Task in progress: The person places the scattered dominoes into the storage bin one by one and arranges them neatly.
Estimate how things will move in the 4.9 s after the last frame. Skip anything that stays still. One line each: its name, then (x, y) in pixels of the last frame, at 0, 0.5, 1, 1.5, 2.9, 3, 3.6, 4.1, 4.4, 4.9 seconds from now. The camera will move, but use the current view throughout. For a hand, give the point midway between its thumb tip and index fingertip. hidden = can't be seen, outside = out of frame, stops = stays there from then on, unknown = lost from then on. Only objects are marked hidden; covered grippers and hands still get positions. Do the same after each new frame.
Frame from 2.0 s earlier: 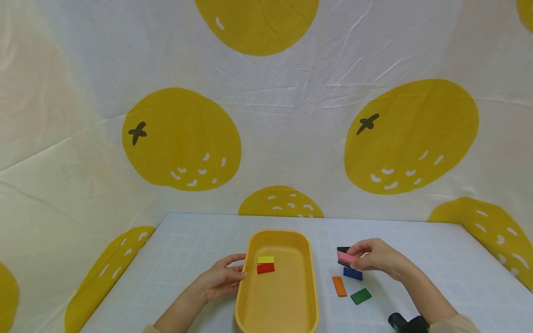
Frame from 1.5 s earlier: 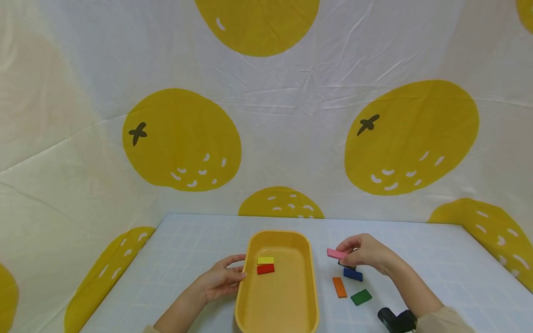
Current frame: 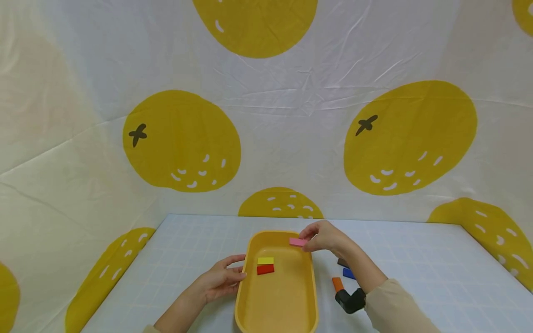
pink domino: (298, 242) (285, 241) (273, 245) (268, 248) (271, 252) stops
right hand: (301, 247) (287, 246) (275, 250) (270, 255) (275, 239) (278, 236) (324, 248) (363, 280) (370, 290) (364, 297)

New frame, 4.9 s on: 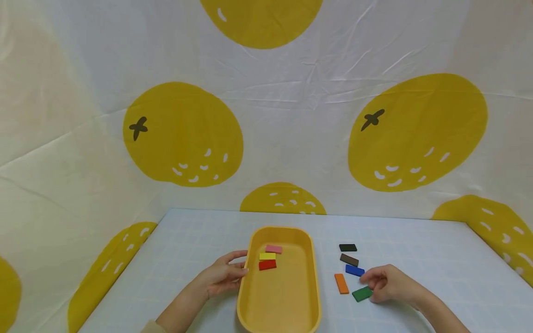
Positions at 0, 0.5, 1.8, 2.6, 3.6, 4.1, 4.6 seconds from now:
green domino: (362, 293) (362, 294) (354, 273) (318, 252) (271, 252) (262, 269) (264, 272)
right hand: (367, 295) (365, 298) (358, 279) (322, 256) (274, 257) (265, 272) (268, 275)

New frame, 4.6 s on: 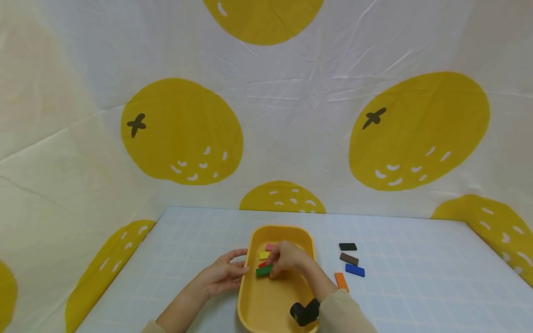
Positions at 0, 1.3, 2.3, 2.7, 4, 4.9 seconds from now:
orange domino: (341, 281) (341, 281) (341, 281) (341, 281) (337, 283) (335, 266)
right hand: (267, 275) (267, 263) (317, 257) (338, 276) (343, 295) (341, 273)

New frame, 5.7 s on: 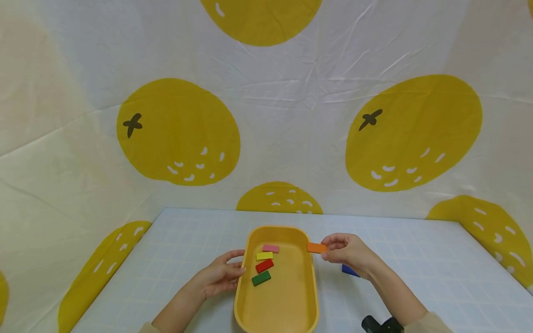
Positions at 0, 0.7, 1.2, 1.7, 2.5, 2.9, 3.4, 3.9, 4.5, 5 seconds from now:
orange domino: (316, 248) (290, 238) (272, 239) (263, 252) (265, 276) (268, 281) (267, 285) stops
right hand: (322, 254) (295, 241) (277, 243) (267, 254) (269, 274) (270, 278) (271, 283) (270, 284) (266, 267) (294, 246)

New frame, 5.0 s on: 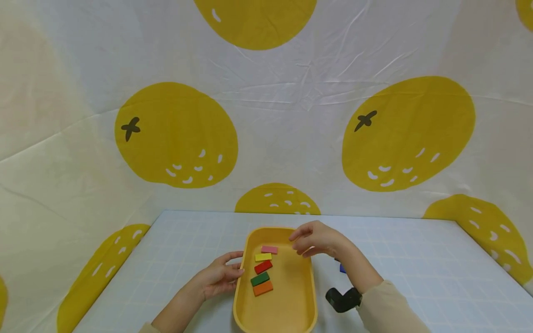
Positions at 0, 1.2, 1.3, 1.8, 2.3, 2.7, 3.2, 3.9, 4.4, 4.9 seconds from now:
blue domino: (343, 269) (343, 269) (343, 269) (343, 269) (349, 270) (347, 269) (341, 262) (330, 250) (318, 247) (307, 245)
right hand: (291, 247) (354, 257) (357, 261) (363, 272) (357, 276) (355, 277) (349, 270) (336, 256) (323, 251) (311, 249)

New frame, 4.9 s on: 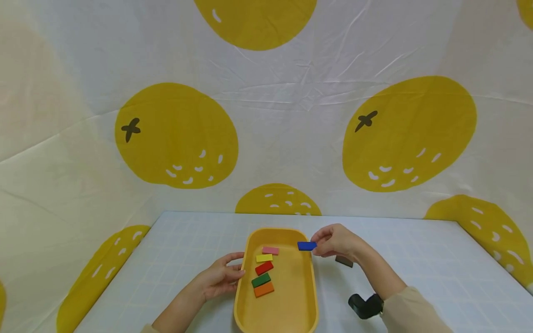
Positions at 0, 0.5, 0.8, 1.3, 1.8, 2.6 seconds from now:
blue domino: (307, 246) (290, 245) (280, 247) (271, 253) (264, 267) hidden
right hand: (311, 250) (295, 249) (285, 251) (276, 258) (269, 269) unknown

